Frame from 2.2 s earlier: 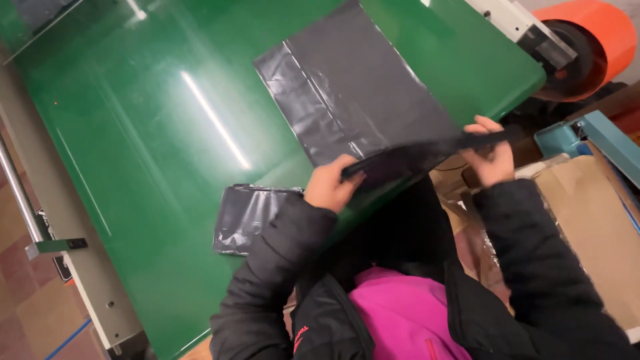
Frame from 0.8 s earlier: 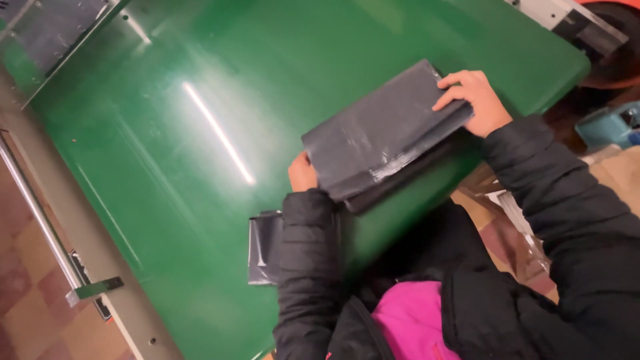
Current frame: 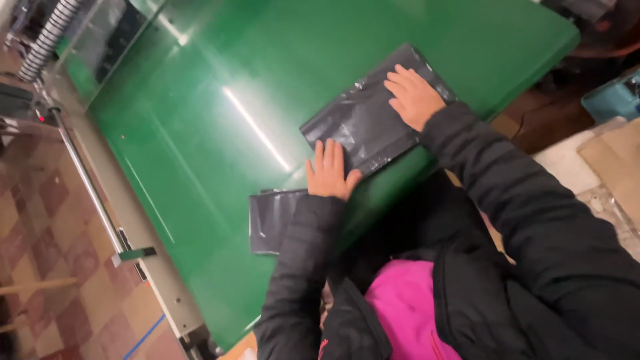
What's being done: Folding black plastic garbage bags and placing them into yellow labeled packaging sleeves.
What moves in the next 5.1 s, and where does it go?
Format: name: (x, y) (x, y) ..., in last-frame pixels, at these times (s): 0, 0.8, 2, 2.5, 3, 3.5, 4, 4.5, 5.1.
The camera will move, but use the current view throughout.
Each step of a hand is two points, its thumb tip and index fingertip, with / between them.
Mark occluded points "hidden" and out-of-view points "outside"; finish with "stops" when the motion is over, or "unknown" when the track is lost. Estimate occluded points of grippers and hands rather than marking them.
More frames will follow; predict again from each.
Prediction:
black garbage bag bundle: (375, 115) (410, 111) hidden hidden (381, 114) (475, 137) (463, 142) (439, 149) (400, 143)
yellow printed packaging sleeve: hidden hidden outside outside (189, 297) (372, 113) (366, 91) (356, 93) (370, 67)
left hand: (359, 172)/(337, 144) (367, 109)/(358, 113) (291, 343)/(293, 345) outside (236, 293)/(227, 295) (360, 111)/(347, 116) (365, 125)/(355, 114) (382, 136)/(375, 132) (369, 133)/(362, 126)
right hand: (386, 112)/(383, 99) (450, 112)/(440, 113) unknown

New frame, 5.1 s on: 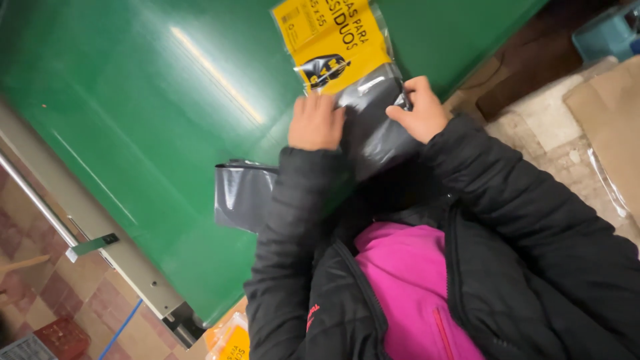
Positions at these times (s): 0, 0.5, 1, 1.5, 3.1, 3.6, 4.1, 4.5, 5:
black garbage bag bundle: (375, 120) (372, 116) (416, 231) hidden hidden hidden hidden hidden hidden
black garbage bag bundle: (246, 197) (246, 197) (246, 197) (274, 206) hidden hidden (326, 168) (318, 176) (346, 191)
yellow printed packaging sleeve: (335, 42) (318, 50) (381, 212) (319, 145) hidden hidden hidden (364, 85) (364, 85)
yellow printed packaging sleeve: (232, 342) (232, 342) (232, 342) (232, 342) outside outside outside (177, 232) (231, 186)
left hand: (340, 112)/(331, 104) (320, 120)/(314, 119) (355, 254)/(349, 248) (235, 210)/(221, 211) (267, 354)/(270, 353) (271, 346)/(272, 351) outside (224, 238)/(222, 240) (273, 189)/(269, 190)
right hand: (387, 111)/(399, 86) (389, 59)/(389, 65) (462, 186)/(449, 200) (410, 105)/(408, 118) unknown

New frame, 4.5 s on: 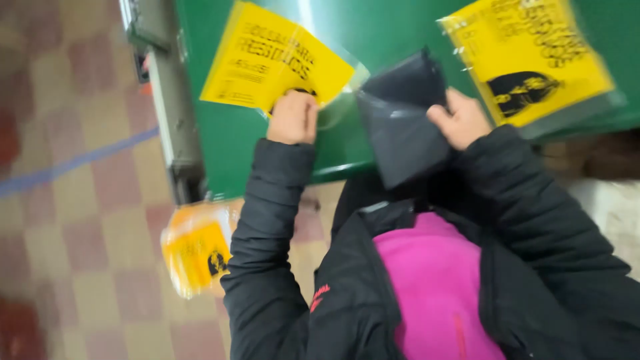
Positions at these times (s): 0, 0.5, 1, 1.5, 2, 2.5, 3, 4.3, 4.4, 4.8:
black garbage bag bundle: (405, 118) (424, 146) (385, 148) (391, 151) (385, 142) (409, 182) hidden hidden hidden hidden
yellow printed packaging sleeve: (530, 60) (530, 60) (530, 60) (530, 60) (530, 60) (530, 60) (530, 60) (633, 110) outside outside
yellow printed packaging sleeve: (280, 65) (350, 61) (351, 40) (375, 27) (366, 46) (422, 115) outside outside outside outside
left hand: (315, 105)/(313, 105) (376, 96)/(373, 94) (391, 81)/(388, 71) (402, 100)/(406, 89) (338, 124)/(330, 125) (357, 171)/(351, 165) (461, 35)/(457, 17) (636, 116)/outside outside (632, 267)/outside
right hand: (432, 110)/(437, 102) (452, 145)/(450, 122) (399, 128)/(406, 104) (403, 116)/(407, 105) (419, 82)/(419, 92) (458, 150)/(452, 156) outside outside outside outside

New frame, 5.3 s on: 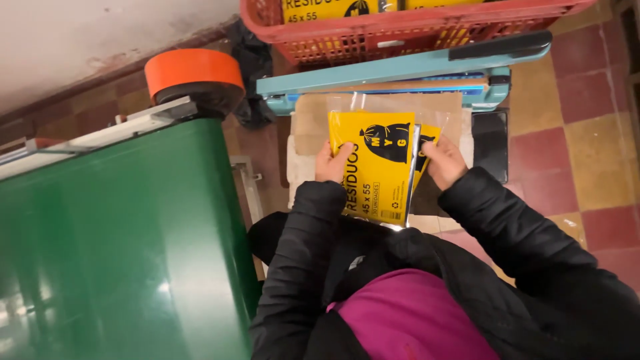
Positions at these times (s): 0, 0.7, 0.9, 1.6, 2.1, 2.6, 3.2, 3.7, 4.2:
yellow printed packaging sleeve: (422, 160) (423, 142) (421, 139) (416, 130) (415, 132) (416, 136) (412, 130) stops
yellow printed packaging sleeve: (372, 165) (344, 155) (338, 147) (335, 140) (332, 131) (332, 139) (333, 137) stops
light blue heat sealer: (395, 75) (395, 75) (395, 75) (395, 75) (395, 75) (369, 86) (367, 84) (364, 83) (364, 78)
left hand: (350, 146)/(348, 138) (309, 119)/(305, 125) (299, 111)/(296, 117) (372, 131)/(350, 97) (407, 150)/(402, 113) (416, 152)/(416, 116) (404, 182)/(409, 163) (398, 185)/(401, 175) (355, 161)/(349, 150)
right hand: (435, 141)/(418, 131) (454, 104)/(468, 86) (455, 97)/(472, 81) (378, 145)/(381, 107) (405, 105)/(395, 78) (432, 64)/(435, 64) (435, 75)/(438, 63) (443, 74)/(439, 65) (440, 68)/(440, 62)

